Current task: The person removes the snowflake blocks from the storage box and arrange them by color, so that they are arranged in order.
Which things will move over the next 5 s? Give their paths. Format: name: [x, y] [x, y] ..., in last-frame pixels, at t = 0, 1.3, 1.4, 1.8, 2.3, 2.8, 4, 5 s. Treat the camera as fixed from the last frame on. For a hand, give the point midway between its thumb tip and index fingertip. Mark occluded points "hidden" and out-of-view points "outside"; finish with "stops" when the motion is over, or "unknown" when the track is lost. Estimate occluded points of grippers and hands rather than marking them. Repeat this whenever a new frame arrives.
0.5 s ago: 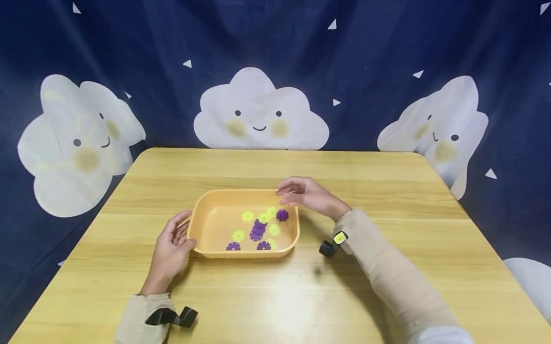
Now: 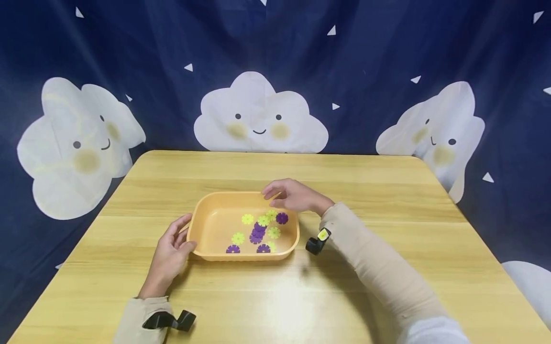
yellow snowflake block: [263, 221] [260, 221] [257, 221] [254, 220] [255, 224] [254, 226] [254, 214] [287, 193]
right hand: [264, 200] [251, 212] [250, 212] [254, 218] [253, 222] [252, 228] [249, 213] [286, 191]

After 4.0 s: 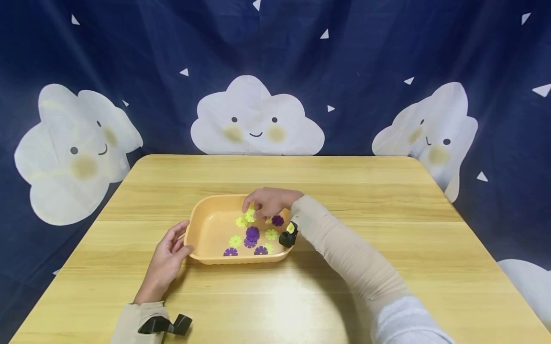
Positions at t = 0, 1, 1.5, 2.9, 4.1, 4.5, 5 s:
yellow snowflake block: [251, 216] [282, 194] [302, 195] [326, 202] hidden hidden [325, 205]
right hand: [246, 215] [282, 193] [301, 198] [323, 204] [314, 203] [305, 196] [289, 194]

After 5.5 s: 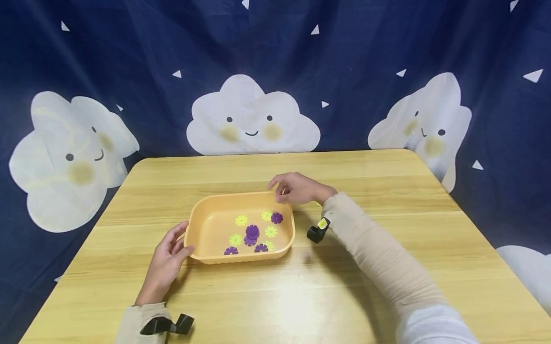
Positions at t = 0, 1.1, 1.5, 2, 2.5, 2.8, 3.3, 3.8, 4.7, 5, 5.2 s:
yellow snowflake block: [241, 221] [241, 221] [240, 223] [239, 229] [240, 229] [240, 228] [239, 218] [245, 208] [274, 189] [282, 186] [289, 186]
right hand: [270, 196] [245, 218] [240, 224] [238, 229] [240, 228] [238, 226] [239, 216] [243, 206] [272, 190] [281, 188] [287, 188]

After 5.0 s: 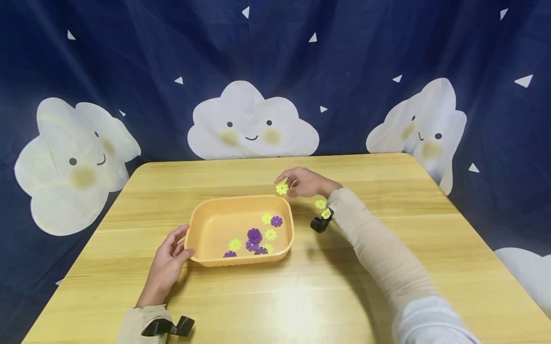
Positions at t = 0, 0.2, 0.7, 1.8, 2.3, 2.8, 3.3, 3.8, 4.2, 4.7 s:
yellow snowflake block: [282, 188] [288, 189] [301, 191] [321, 198] [328, 199] [332, 202] [331, 203] [330, 204] hidden hidden
left hand: [188, 238] [189, 237] [189, 237] [189, 238] [188, 239] [188, 237] [188, 238] [188, 238] [187, 237] [178, 230]
right hand: [280, 190] [287, 190] [299, 194] [320, 200] [326, 203] [331, 204] [331, 206] [330, 206] [322, 201] [311, 196]

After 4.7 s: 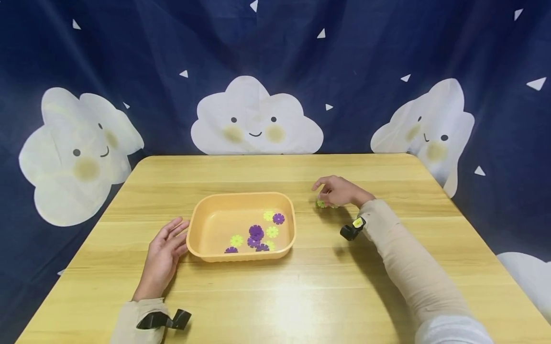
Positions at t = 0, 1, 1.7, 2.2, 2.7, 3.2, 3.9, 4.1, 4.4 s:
yellow snowflake block: [269, 215] [269, 215] [269, 215] [267, 218] [252, 221] [253, 219] [253, 221] [254, 224] [256, 226]
left hand: [181, 225] [187, 232] [188, 233] stops
right hand: [315, 195] [284, 183] [262, 192] [249, 203] [238, 210] [253, 221] [253, 224] [254, 226] [256, 227]

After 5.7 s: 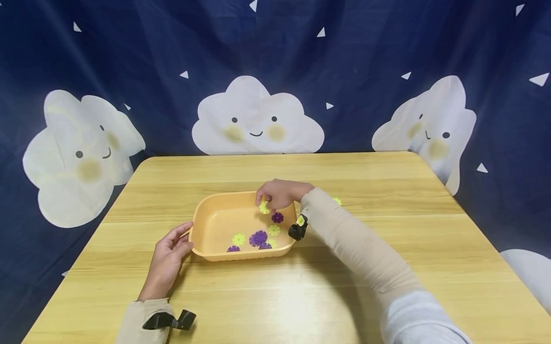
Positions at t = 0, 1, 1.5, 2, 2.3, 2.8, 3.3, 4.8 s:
yellow snowflake block: [264, 207] [284, 192] [299, 189] [309, 188] [315, 188] [324, 190] [332, 192] [347, 199]
right hand: [260, 208] [281, 192] [296, 191] [307, 190] [312, 190] [323, 190] [331, 193] [346, 201]

